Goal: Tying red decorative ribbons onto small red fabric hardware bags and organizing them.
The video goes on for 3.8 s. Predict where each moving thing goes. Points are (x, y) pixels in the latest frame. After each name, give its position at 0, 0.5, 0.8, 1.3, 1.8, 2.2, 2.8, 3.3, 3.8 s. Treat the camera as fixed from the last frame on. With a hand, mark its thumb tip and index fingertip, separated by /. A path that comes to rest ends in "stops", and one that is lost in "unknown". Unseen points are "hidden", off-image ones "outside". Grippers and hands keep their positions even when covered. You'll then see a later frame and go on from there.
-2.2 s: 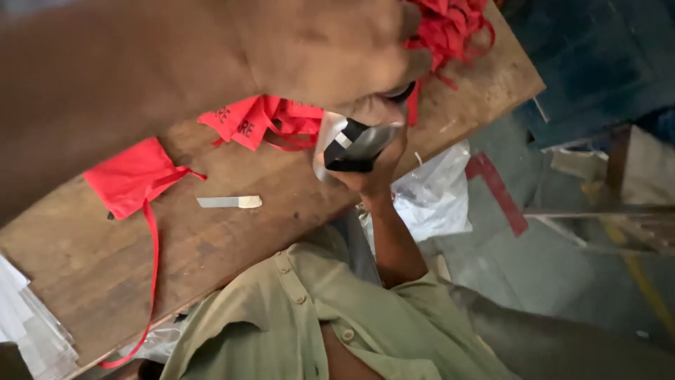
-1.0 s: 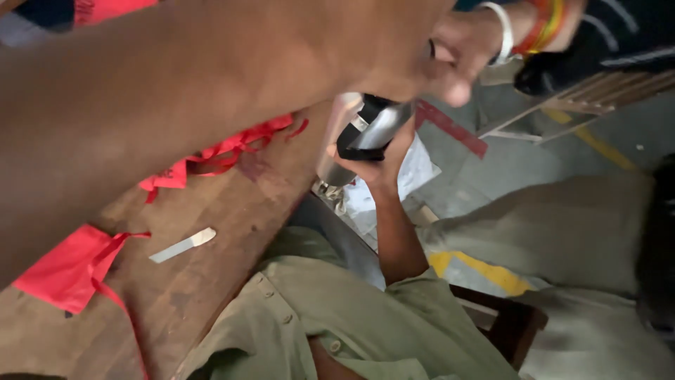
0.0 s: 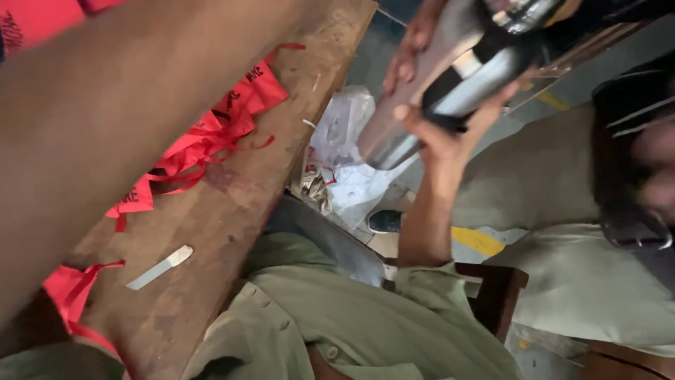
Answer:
steel bottle with black strap: (448, 84) (515, 97) (573, 89) hidden hidden hidden hidden hidden hidden
red fabric hardware bag: (66, 290) (66, 290) (66, 290) (66, 290) (66, 290) (66, 290) (66, 290) (66, 290) outside
long red ribbon: (103, 343) (103, 343) (103, 343) (103, 343) (103, 343) (103, 343) (103, 343) outside outside
right hand: (408, 134)/(432, 37) (537, 66)/outside (587, 85)/(674, 56) (540, 166)/(553, 157) (281, 119)/(276, 111) (231, 142)/(222, 135) (231, 139)/(225, 131) (200, 160)/(191, 149) (144, 176)/(139, 173)

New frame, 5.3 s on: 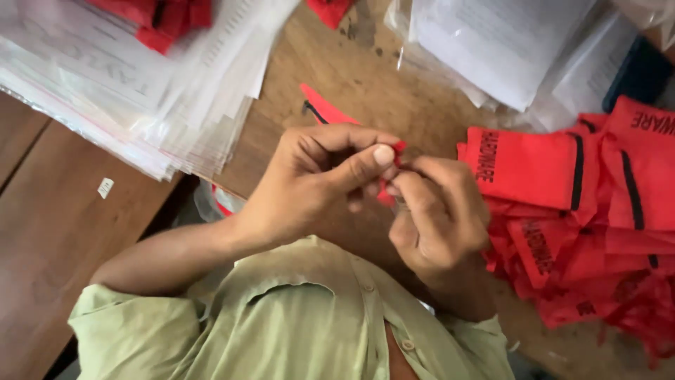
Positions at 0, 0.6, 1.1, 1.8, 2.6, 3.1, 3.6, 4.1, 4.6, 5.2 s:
red fabric hardware bag: (332, 114) (393, 187) (356, 178) (357, 201) (339, 208) (365, 175) (401, 134) (393, 138) (411, 129) (382, 159)
long red ribbon: (221, 206) (298, 257) hidden hidden hidden (294, 232) (305, 226) (309, 231) (317, 228) (410, 173)
left hand: (376, 156)/(396, 151) (367, 198)/(382, 184) (350, 195)/(346, 174) (356, 193)/(357, 172) (356, 170)/(354, 162) (359, 146)/(365, 155) (376, 157)/(384, 162) (379, 149)/(382, 160) (379, 149)/(389, 157) (374, 159)/(370, 148)
right hand: (411, 176)/(402, 167) (373, 166)/(376, 163) (364, 163)/(358, 155) (381, 158)/(369, 149) (368, 177)/(360, 156) (379, 170)/(406, 134) (391, 160)/(405, 153) (405, 164)/(413, 156) (400, 152)/(407, 148) (435, 175)/(421, 179)

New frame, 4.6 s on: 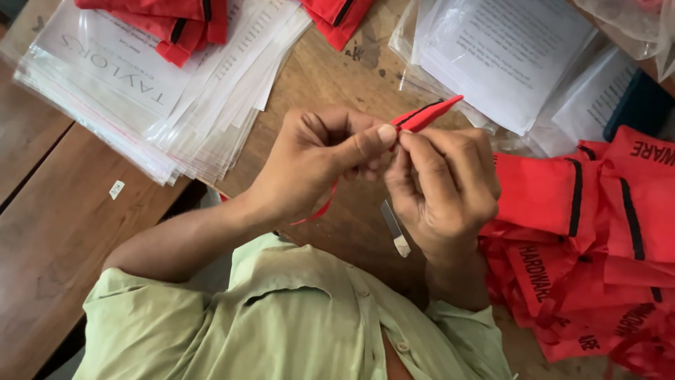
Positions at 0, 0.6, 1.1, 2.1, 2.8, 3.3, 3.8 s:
red fabric hardware bag: (413, 120) (385, 150) (402, 125) hidden hidden (445, 111) (445, 111)
long red ribbon: (320, 211) (411, 161) (377, 171) (336, 183) (351, 215) (386, 212) (324, 172)
blade with taped handle: (395, 229) (395, 229) (395, 229) (439, 208) (369, 206) (398, 216) (463, 186)
left hand: (381, 132)/(391, 142) (376, 144)/(373, 133) (380, 154)/(379, 145) (307, 215)/(307, 211) (333, 229)/(345, 231) (362, 200)/(397, 159) (308, 173)/(336, 104)
right hand: (402, 137)/(408, 129) (434, 160)/(421, 166) (389, 183)/(408, 163) (435, 222)/(453, 208) (376, 212)/(377, 203) (399, 216)/(407, 212) (465, 211)/(474, 210)

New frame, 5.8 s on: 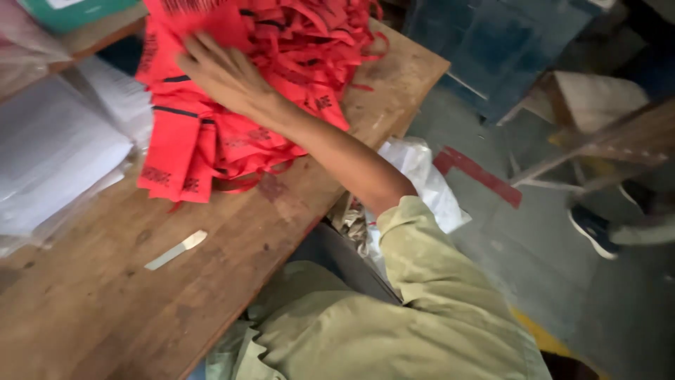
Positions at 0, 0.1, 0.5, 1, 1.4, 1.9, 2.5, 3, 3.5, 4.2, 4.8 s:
red fabric hardware bag: (198, 25) (200, 35) (210, 57) (170, 86) (170, 86) (170, 86) hidden hidden hidden hidden hidden
long red ribbon: hidden hidden (59, 356) (80, 369) outside (78, 369) (161, 326) (195, 250) (180, 313) (173, 311) (173, 308)
red fabric hardware bag: hidden hidden hidden outside outside outside (60, 333) (60, 333) (83, 323) (75, 341) (74, 336)
right hand: (199, 66)/(194, 58) (216, 81)/(216, 73) (236, 40)/(247, 34) (9, 240)/outside outside outside (162, 286)/(153, 287) (189, 264)/(183, 274) (142, 285)/(157, 299) (116, 314)/(131, 321) (116, 306)/(132, 315)

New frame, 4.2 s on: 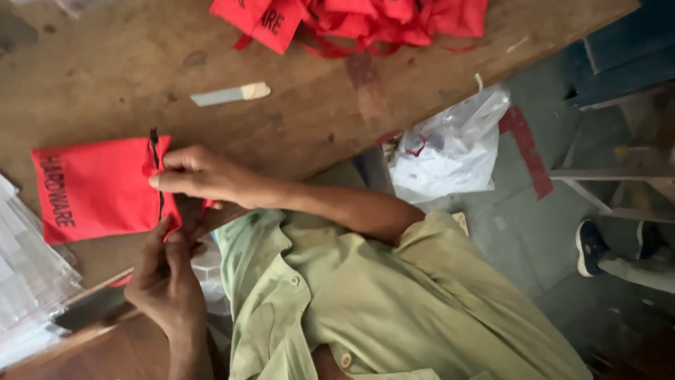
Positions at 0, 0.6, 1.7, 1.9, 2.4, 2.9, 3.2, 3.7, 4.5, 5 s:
long red ribbon: (208, 204) (212, 204) (230, 218) (244, 221) (253, 245) (241, 253) (242, 253) (247, 250) (257, 242) (254, 244)
red fabric hardware bag: (103, 190) (105, 185) (111, 196) (113, 196) (112, 206) (106, 212) (109, 208) (114, 205) (122, 204) (128, 198)
left hand: (174, 236)/(169, 219) (170, 247)/(159, 222) (186, 228)/(196, 209) (189, 225)/(198, 205) (190, 229)/(199, 208) (188, 227)/(197, 206) (191, 225)/(198, 204) (193, 226)/(199, 205) (201, 229)/(202, 212) (204, 227)/(200, 208)
right hand: (153, 182)/(162, 194) (159, 175)/(169, 190) (196, 176)/(206, 197) (239, 207)/(263, 203) (236, 229)/(250, 241) (237, 215)/(241, 234) (235, 215)/(240, 233) (238, 207)/(248, 228) (247, 198)/(257, 220) (244, 203)/(250, 224)

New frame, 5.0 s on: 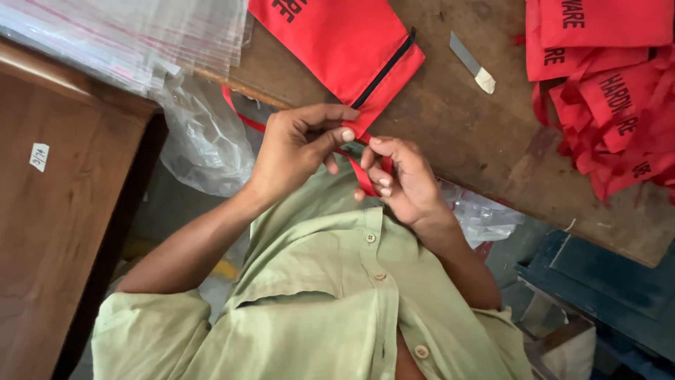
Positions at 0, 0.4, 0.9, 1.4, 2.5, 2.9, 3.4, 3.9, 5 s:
long red ribbon: (363, 179) (360, 179) (361, 182) (356, 179) (347, 159) (354, 167) (285, 140) (416, 128) (165, 184)
red fabric hardware bag: (340, 53) (343, 49) (342, 49) (337, 49) (340, 55) (349, 49) (343, 43) (440, 89) (393, 188)
left hand: (349, 131)/(355, 114) (352, 133)/(358, 105) (356, 127)/(359, 102) (354, 132)/(358, 124) (335, 121)/(337, 111) (348, 147)/(351, 138) (376, 157)/(370, 141) (380, 138)/(391, 149) (451, 207)/(453, 188)
right hand: (380, 141)/(369, 161) (373, 137)/(362, 160) (371, 138)/(358, 164) (370, 139)/(354, 155) (364, 148)/(370, 138) (357, 145)/(363, 117) (380, 120)/(362, 117) (488, 115)/(477, 105) (482, 138)/(461, 141)

